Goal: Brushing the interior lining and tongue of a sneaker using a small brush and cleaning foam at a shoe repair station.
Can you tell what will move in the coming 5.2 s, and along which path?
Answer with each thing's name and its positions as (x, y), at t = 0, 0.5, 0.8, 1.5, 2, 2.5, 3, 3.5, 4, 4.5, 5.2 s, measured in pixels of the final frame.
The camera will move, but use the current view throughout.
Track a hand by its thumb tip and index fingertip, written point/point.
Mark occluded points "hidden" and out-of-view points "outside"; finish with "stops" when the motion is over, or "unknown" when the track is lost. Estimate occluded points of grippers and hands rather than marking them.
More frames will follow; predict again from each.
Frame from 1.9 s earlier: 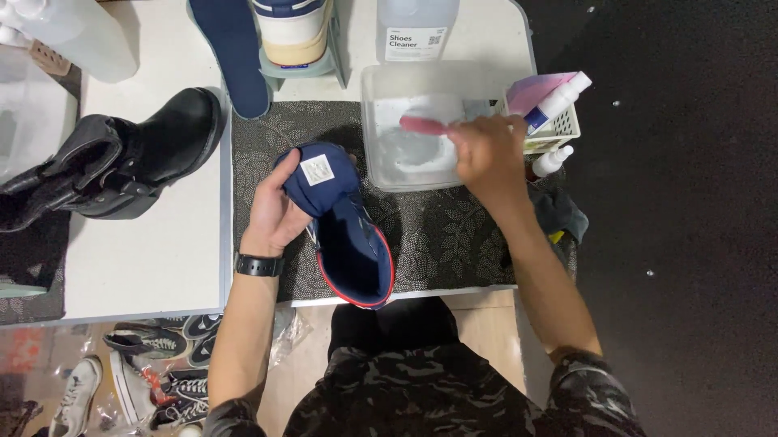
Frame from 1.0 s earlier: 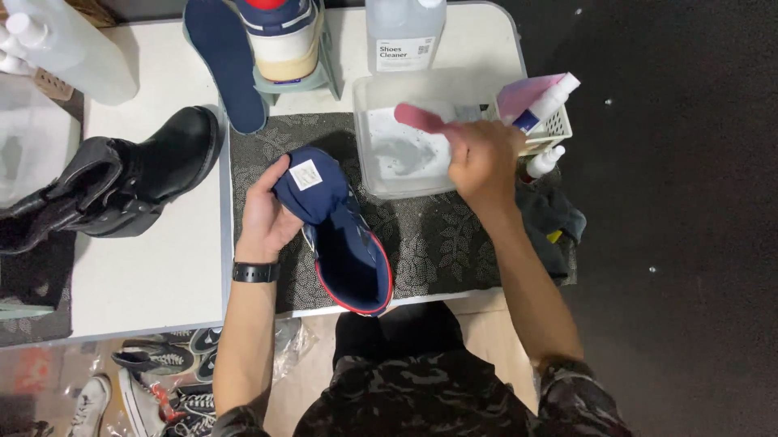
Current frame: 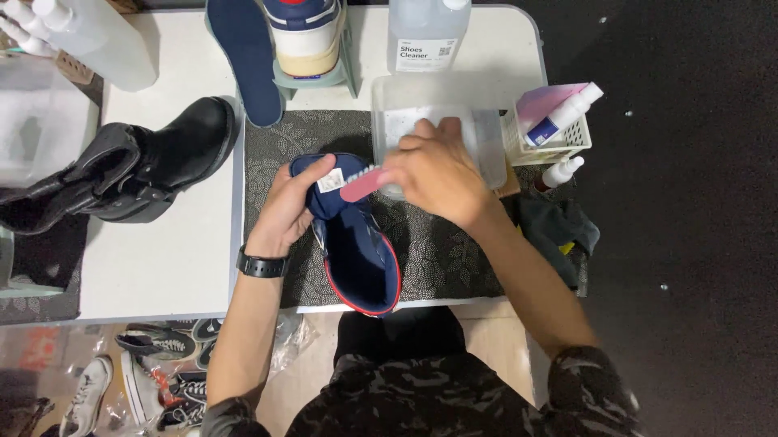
navy, white and red high-top sneaker: (351, 239) (356, 238) (357, 246) (358, 236) (357, 238) (357, 245) (355, 243) (360, 240) (362, 252) stops
small pink brush: (377, 180) (382, 161) (374, 182) (371, 174) (368, 188) (340, 196) (345, 190) (350, 186) (342, 197) (344, 206) (333, 206)
left hand: (334, 157)/(334, 164) (334, 155)/(348, 165) (352, 154)/(347, 159) (324, 153)/(347, 174) (334, 151)/(345, 163) (326, 165)/(357, 200) (311, 171)/(343, 180) (321, 162)/(337, 191) (308, 169)/(334, 198) (312, 173)/(351, 204) (313, 181)/(352, 211)
right hand: (375, 177)/(391, 183) (410, 152)/(405, 157) (381, 179)/(382, 187) (375, 179)/(386, 181) (372, 181)/(374, 172) (333, 194)/(350, 187) (351, 201)/(354, 163) (347, 183)/(350, 161) (339, 213)/(331, 188) (340, 212)/(334, 193) (325, 212)/(310, 190)

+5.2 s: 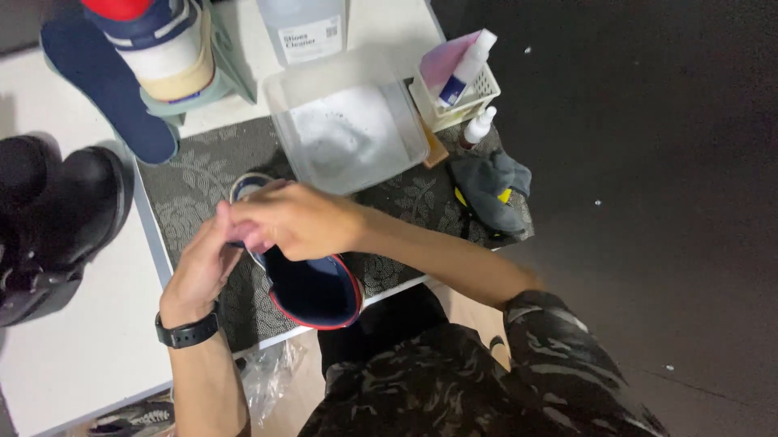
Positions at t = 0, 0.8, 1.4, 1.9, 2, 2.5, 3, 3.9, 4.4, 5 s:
navy, white and red high-top sneaker: (303, 269) (303, 264) (301, 266) (298, 255) (298, 257) (293, 253) (290, 258) (288, 257) (290, 252) (294, 254)
small pink brush: (249, 233) (240, 222) (243, 231) (257, 216) (246, 198) (260, 199) (248, 200) (277, 187) (271, 193) (246, 204)
left hand: (223, 212)/(280, 228) (207, 198)/(272, 228) (230, 195)/(257, 220) (224, 186)/(245, 203) (218, 173)/(247, 189) (205, 176)/(242, 175) (214, 165)/(261, 178) (217, 181)/(247, 192) (217, 174)/(244, 191) (218, 184)/(248, 191)
right hand: (245, 241)/(214, 225) (236, 234)/(202, 212) (238, 239)/(211, 228) (254, 222)/(215, 183) (242, 211)/(207, 173) (276, 204)/(227, 164) (251, 201)/(226, 177) (263, 189)/(263, 179) (265, 189)/(237, 159) (251, 197)/(219, 189)

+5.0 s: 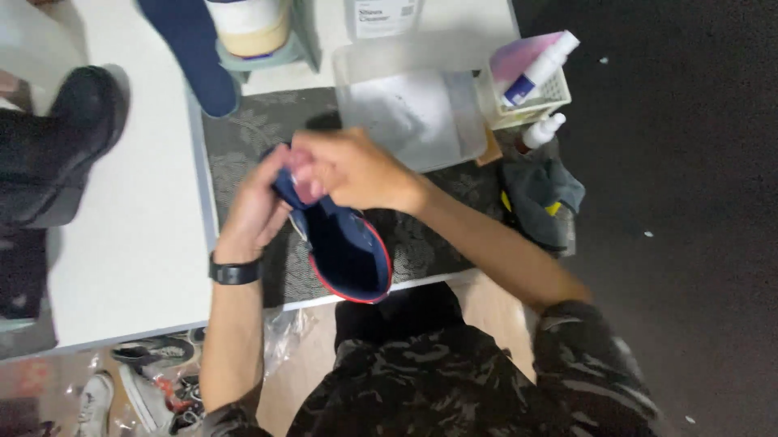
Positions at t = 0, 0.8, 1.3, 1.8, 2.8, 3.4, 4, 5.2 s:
small pink brush: (303, 175) (298, 193) (332, 168) (426, 115) (393, 124) (391, 126) (390, 126) (417, 124)
left hand: (276, 150)/(302, 161) (270, 142)/(310, 173) (266, 152)/(294, 150) (261, 242)/(245, 210) (333, 270)/(307, 261) (329, 271)/(307, 261) (292, 323)/(287, 284) (347, 291)/(396, 286)
right hand: (308, 168)/(281, 155) (309, 197)/(285, 190) (328, 160)/(332, 172) (430, 116)/(454, 100) (398, 128)/(391, 127) (398, 130)/(392, 127) (401, 127)/(395, 131) (447, 153)/(428, 123)

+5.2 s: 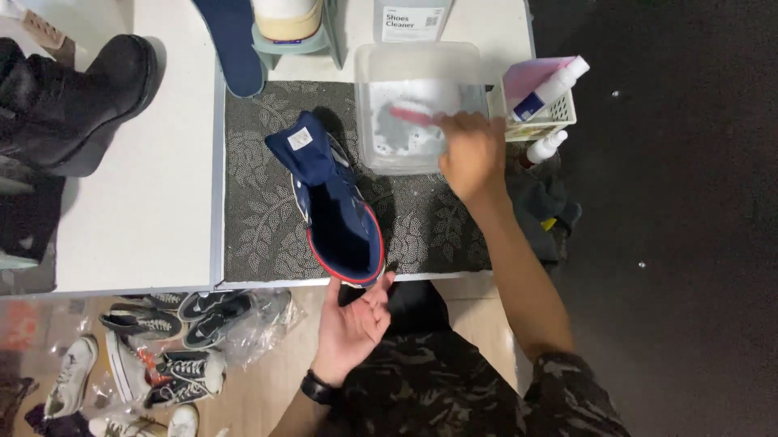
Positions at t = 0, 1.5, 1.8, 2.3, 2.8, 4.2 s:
navy, white and red high-top sneaker: (332, 204) (296, 188) (276, 186) (276, 197) stops
small pink brush: (428, 120) (436, 146) (355, 220) (329, 230) (307, 242) (316, 217)
left hand: (340, 272)/(388, 274) (247, 239)/(282, 239) (211, 235)/(249, 235) (218, 248)/(187, 244) (285, 252)/(264, 241) (283, 257)/(287, 260)
right hand: (453, 151)/(438, 120) (458, 170)/(448, 156) (358, 225)/(364, 216) (332, 228)/(349, 245) (308, 254)/(323, 248) (322, 235)/(317, 208)

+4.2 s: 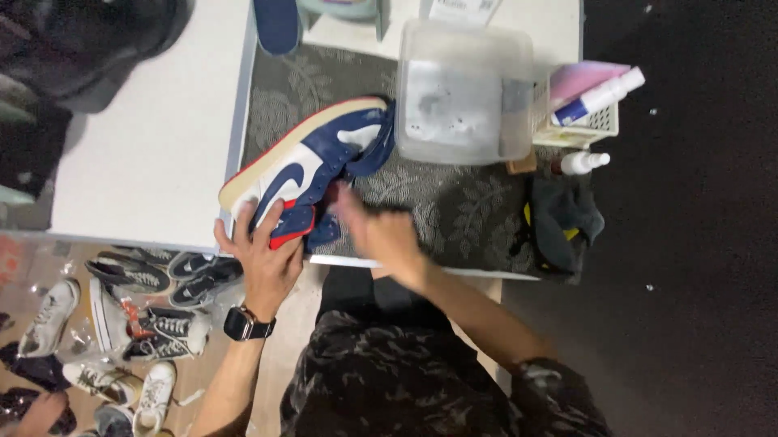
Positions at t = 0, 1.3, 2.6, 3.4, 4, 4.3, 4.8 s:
small pink brush: (340, 197) (348, 185) (333, 200) (310, 218) (315, 221) (349, 187) (349, 183)
left hand: (300, 233)/(304, 236) (308, 236)/(308, 237) (305, 234)/(303, 236) (293, 237)/(304, 219) (299, 244)/(308, 228) (301, 247)/(312, 233) (303, 246)/(313, 239)
right hand: (345, 216)/(342, 187) (341, 194)/(346, 179) (319, 205)/(341, 229) (309, 235)/(327, 244) (302, 238)/(332, 258) (344, 208)/(357, 176) (341, 191)/(346, 176)

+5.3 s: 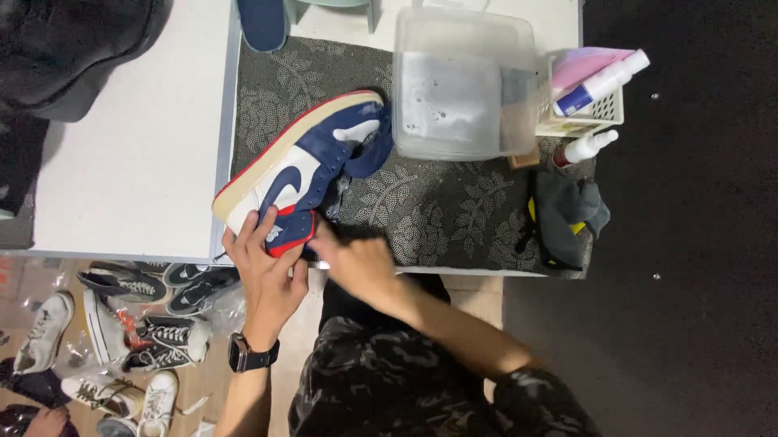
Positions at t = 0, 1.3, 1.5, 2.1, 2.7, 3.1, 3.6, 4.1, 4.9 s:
navy, white and red high-top sneaker: (301, 169) (297, 197) (332, 194) (341, 197) (292, 246) (299, 226) (298, 226) (307, 228) (310, 228)
small pink brush: (321, 231) (381, 221) (387, 203) (354, 173) (332, 192) (339, 196) (324, 193) (302, 177) (282, 188)
left hand: (298, 252)/(308, 243) (259, 266)/(212, 235) (322, 265)/(279, 245) (332, 234)/(273, 189) (228, 253)/(265, 174) (252, 206)/(320, 163) (261, 205)/(317, 178) (281, 168)/(294, 178) (262, 127)/(302, 191)
right hand: (312, 247)/(323, 234) (377, 235)/(375, 247) (388, 217)/(382, 227) (369, 179)/(373, 189) (350, 227)/(323, 207) (327, 202)/(324, 205) (312, 190)/(317, 206) (294, 174)/(307, 180) (270, 181)/(279, 188)

